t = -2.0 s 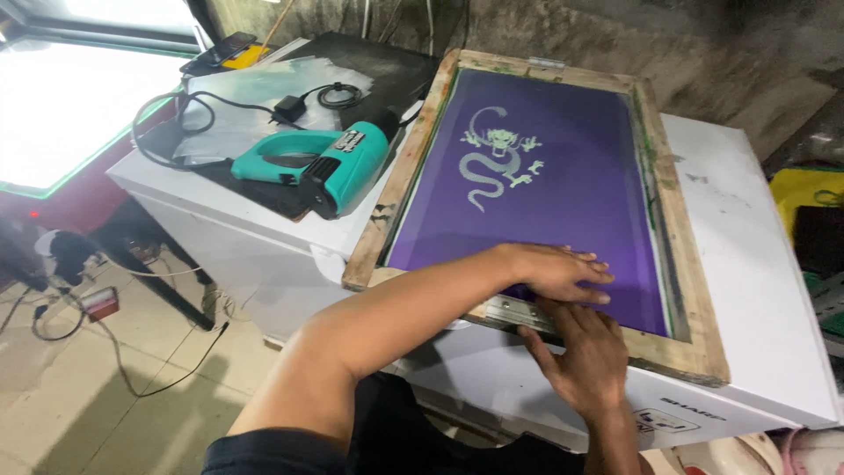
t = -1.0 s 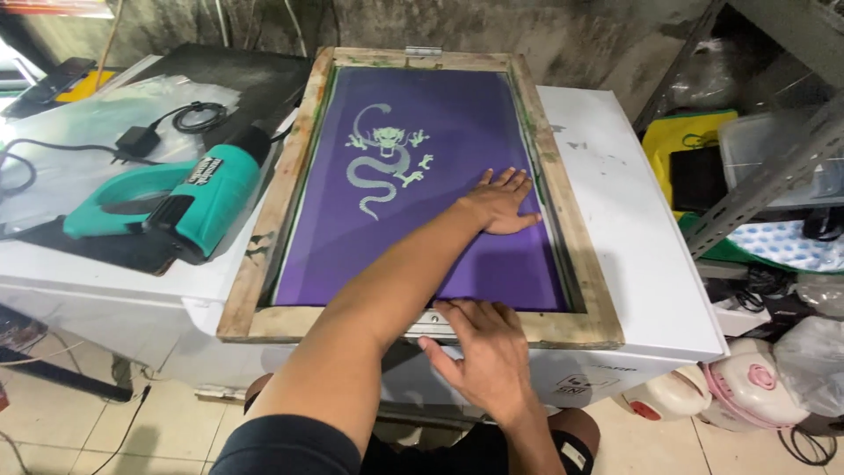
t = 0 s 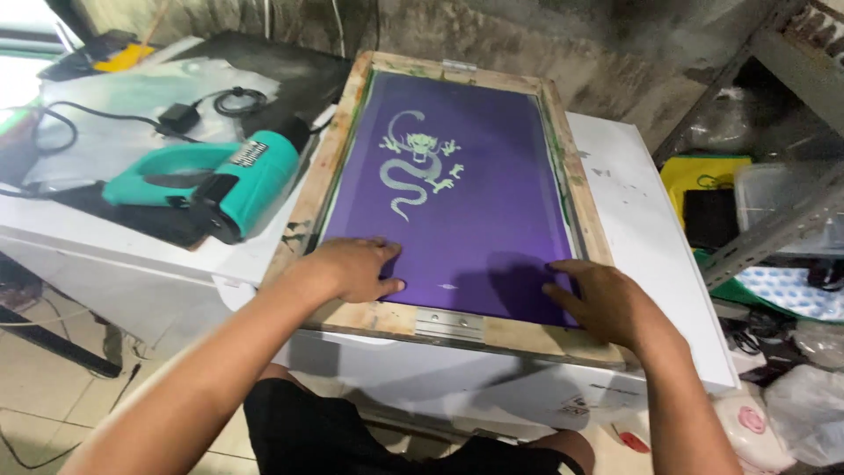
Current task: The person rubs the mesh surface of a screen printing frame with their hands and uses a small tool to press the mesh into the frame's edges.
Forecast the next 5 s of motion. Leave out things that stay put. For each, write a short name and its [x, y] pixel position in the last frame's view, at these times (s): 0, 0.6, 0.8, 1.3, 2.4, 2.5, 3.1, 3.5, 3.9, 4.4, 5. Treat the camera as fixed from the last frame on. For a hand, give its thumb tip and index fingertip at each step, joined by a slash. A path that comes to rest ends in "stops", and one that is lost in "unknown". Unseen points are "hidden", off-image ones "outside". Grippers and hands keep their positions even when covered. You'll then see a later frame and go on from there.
left hand: [403, 280]/[399, 244] [424, 249]/[407, 216] [412, 239]/[380, 203] [418, 245]/[380, 203] [417, 246]/[380, 203] [419, 245]/[381, 203] [455, 246]/[460, 211] [437, 177]/[420, 152] [445, 146]/[417, 125] [500, 172]/[496, 156] [440, 148]/[432, 132]
right hand: [546, 288]/[543, 267] [448, 263]/[446, 230] [477, 236]/[491, 209] [465, 247]/[486, 212] [458, 242]/[466, 213] [459, 237]/[475, 206] [466, 239]/[473, 208] [469, 227]/[492, 195] [477, 231]/[500, 200] [478, 229]/[501, 199] [455, 174]/[461, 153]

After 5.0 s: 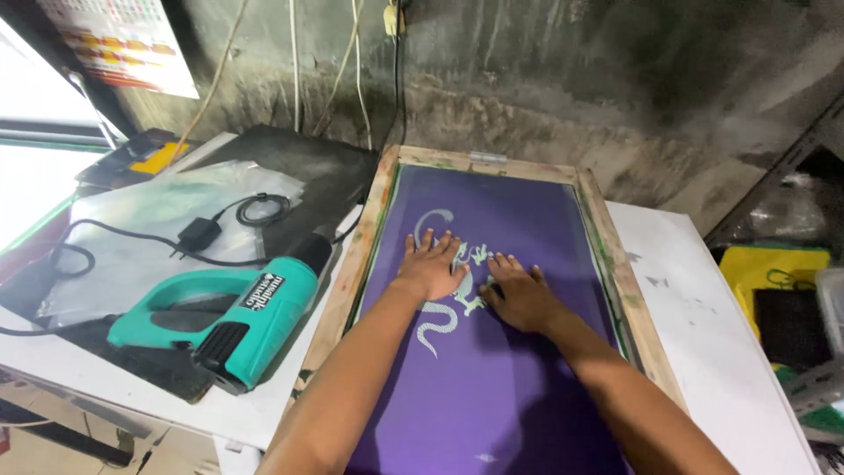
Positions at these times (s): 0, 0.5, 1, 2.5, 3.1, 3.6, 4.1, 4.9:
wooden screen printing frame with purple mesh: [484, 301] [484, 301] [484, 301] [484, 301] [484, 301] [525, 324] [449, 288] [583, 326]
left hand: [466, 264]/[457, 239] [448, 240]/[438, 226] [450, 240]/[434, 225] [492, 330]/[492, 301] [480, 361]/[467, 316] unknown
right hand: [483, 288]/[488, 261] [478, 240]/[499, 223] [519, 228]/[540, 216] [484, 426]/[479, 370] outside outside outside outside

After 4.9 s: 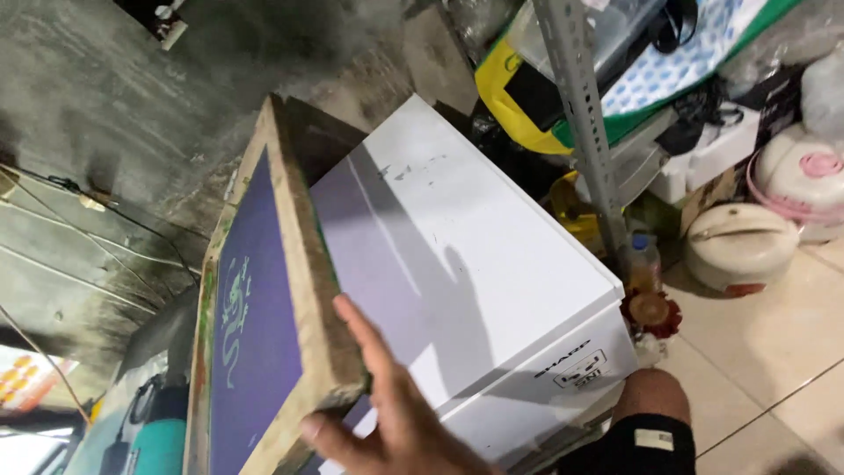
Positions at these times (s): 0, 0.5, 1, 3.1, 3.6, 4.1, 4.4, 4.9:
wooden screen printing frame with purple mesh: [261, 310] [213, 284] [223, 288] [315, 304] stops

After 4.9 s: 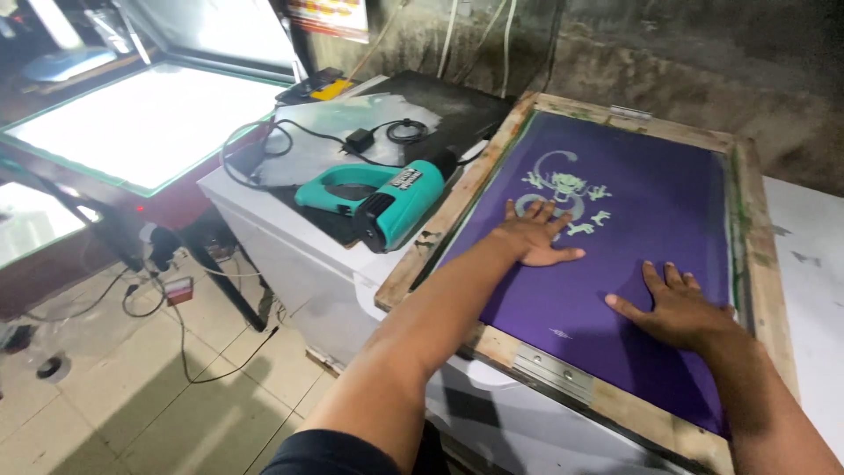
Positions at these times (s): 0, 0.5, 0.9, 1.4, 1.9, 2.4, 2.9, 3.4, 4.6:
left hand: [583, 251]/[571, 213] [574, 225]/[553, 190] [570, 198]/[543, 172] [574, 172]/[553, 153] [574, 163]/[558, 150] [594, 225]/[591, 208] [570, 327]/[568, 296] [526, 406]/[523, 356] [518, 399]/[532, 356]
right hand: [607, 297]/[647, 262] [629, 274]/[667, 244] [623, 250]/[665, 232] [615, 213]/[657, 197] [609, 198]/[646, 185] [595, 227]/[614, 213] [568, 320]/[576, 290] [552, 386]/[561, 372] [537, 402]/[548, 363]

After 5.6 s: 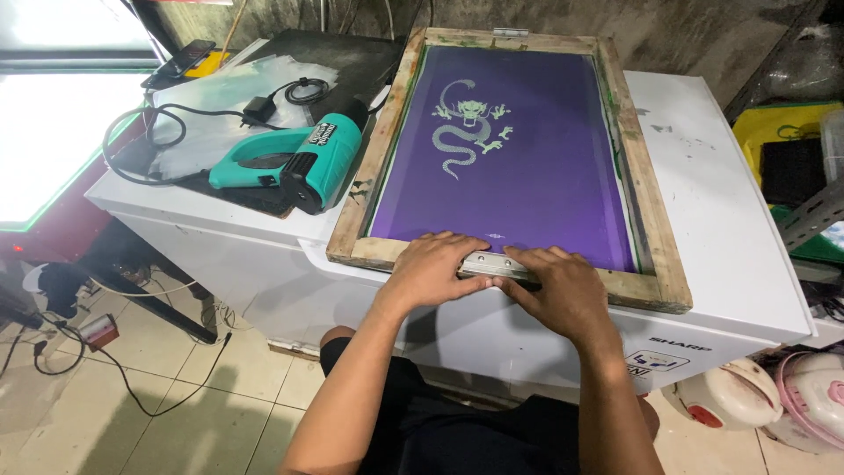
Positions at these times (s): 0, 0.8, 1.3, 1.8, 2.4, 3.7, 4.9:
left hand: [488, 283]/[488, 248] [489, 283]/[487, 247] [490, 283]/[487, 248] [488, 286]/[483, 256] [491, 285]/[483, 256] [490, 281]/[494, 246] [501, 265]/[480, 261]

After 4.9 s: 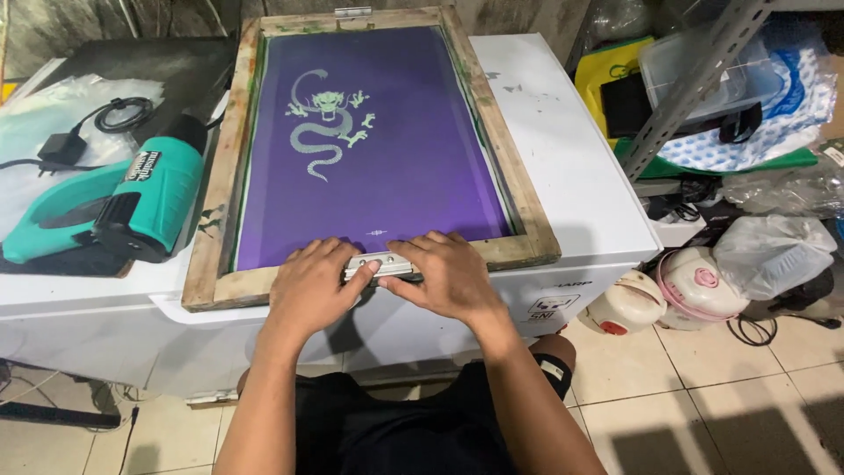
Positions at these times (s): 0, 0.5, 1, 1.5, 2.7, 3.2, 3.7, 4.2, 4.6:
left hand: [375, 263]/[359, 263] [376, 264]/[357, 265] [374, 264]/[357, 264] [374, 264]/[358, 263] [284, 220]/[237, 192] [267, 186]/[227, 159] [262, 187]/[228, 161] stops
right hand: [382, 283]/[388, 250] [383, 282]/[389, 249] [382, 283]/[389, 250] [381, 282]/[388, 250] [498, 200]/[493, 181] [495, 178]/[502, 137] [496, 172]/[521, 166] [497, 170]/[519, 166] [493, 162]/[521, 161]

